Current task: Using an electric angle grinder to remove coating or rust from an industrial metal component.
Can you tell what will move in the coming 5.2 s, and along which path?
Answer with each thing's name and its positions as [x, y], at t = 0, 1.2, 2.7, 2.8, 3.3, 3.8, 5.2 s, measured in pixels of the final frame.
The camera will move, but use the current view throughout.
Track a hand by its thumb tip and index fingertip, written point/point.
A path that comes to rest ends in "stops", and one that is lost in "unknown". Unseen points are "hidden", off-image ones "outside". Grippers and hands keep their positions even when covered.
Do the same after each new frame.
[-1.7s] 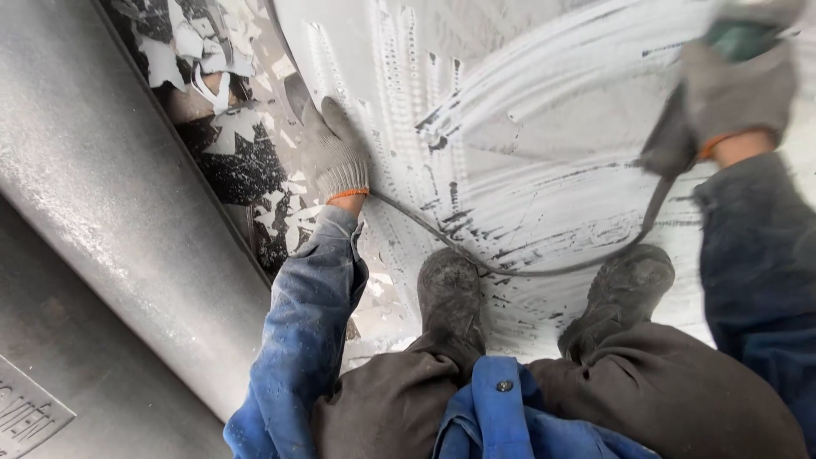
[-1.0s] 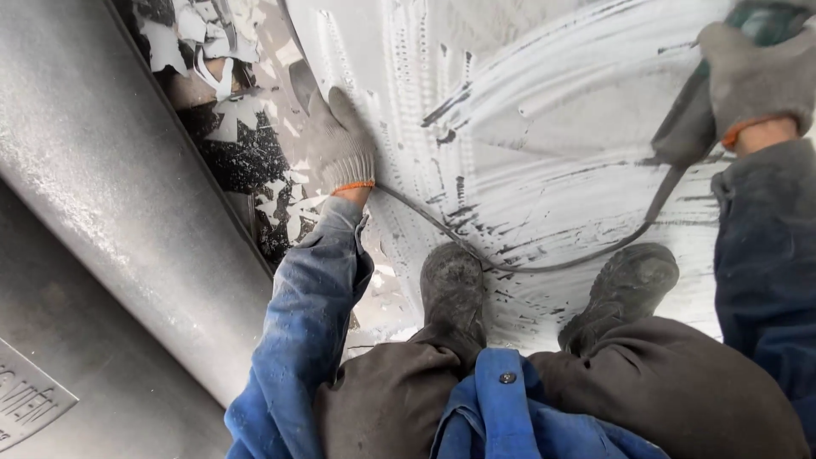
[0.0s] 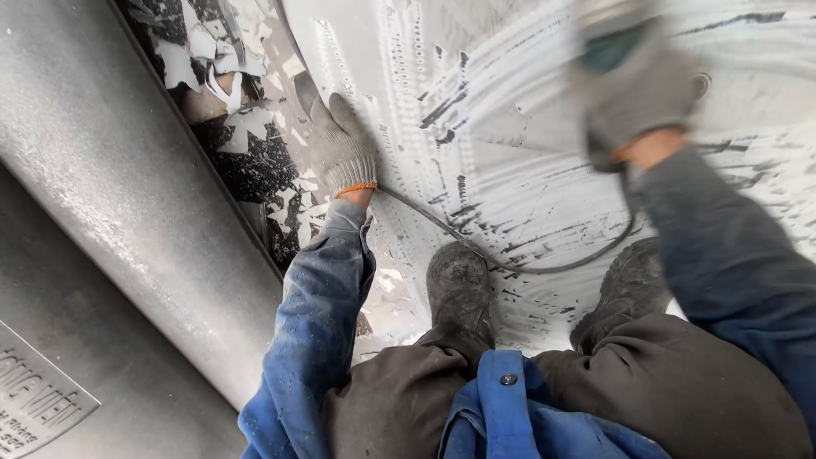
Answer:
corded angle grinder with green disc: [612, 54] [646, 42] [671, 34] [743, 18] [472, 95] [577, 46] outside
right hand: [579, 66]/[628, 42] [606, 55]/[628, 45] [628, 47]/[665, 32] [706, 21]/[733, 9] [459, 119]/[493, 86] [547, 65]/[593, 40] [692, 9]/outside

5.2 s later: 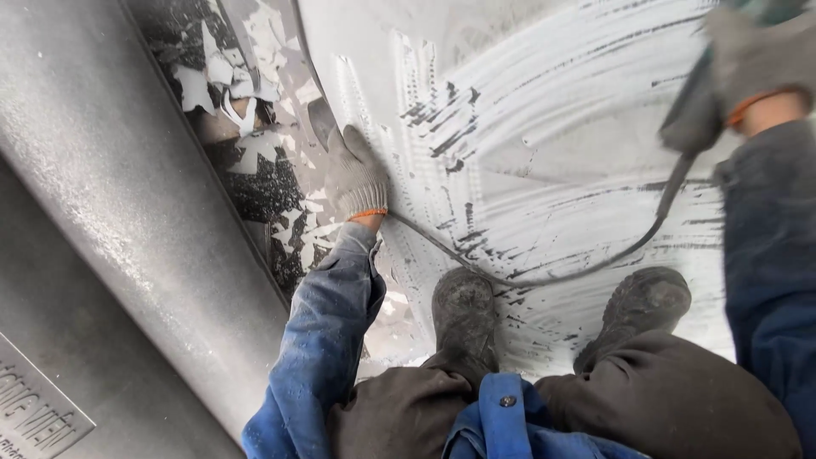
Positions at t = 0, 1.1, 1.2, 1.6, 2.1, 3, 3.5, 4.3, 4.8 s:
corded angle grinder with green disc: [739, 32] [438, 128] [458, 108] [721, 6] [559, 50] outside [428, 102] [438, 85] outside
right hand: [693, 42]/[717, 23] [439, 146]/[469, 114] [454, 130]/[481, 103] [668, 13]/outside [533, 69]/[563, 57] outside [435, 122]/[465, 77] [439, 112]/[476, 75] [623, 22]/[661, 1]

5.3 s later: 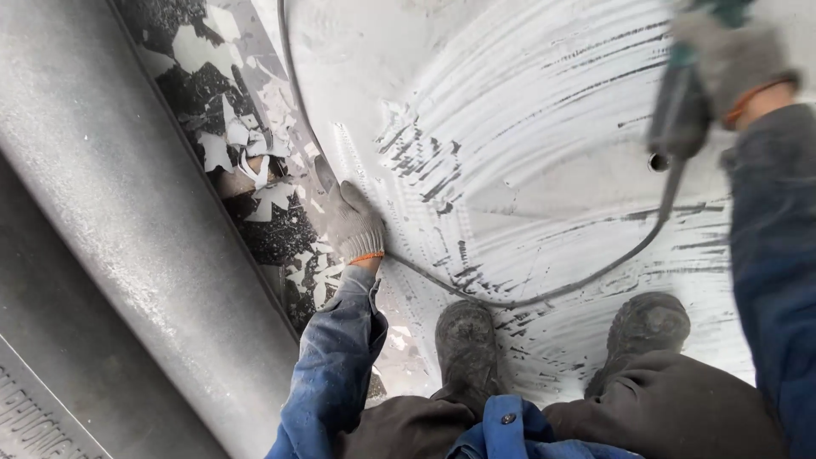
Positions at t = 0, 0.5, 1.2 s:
corded angle grinder with green disc: [704, 36] [450, 169] [465, 156]
right hand: [671, 46]/[667, 33] [453, 188]/[478, 165] [466, 176]/[497, 151]

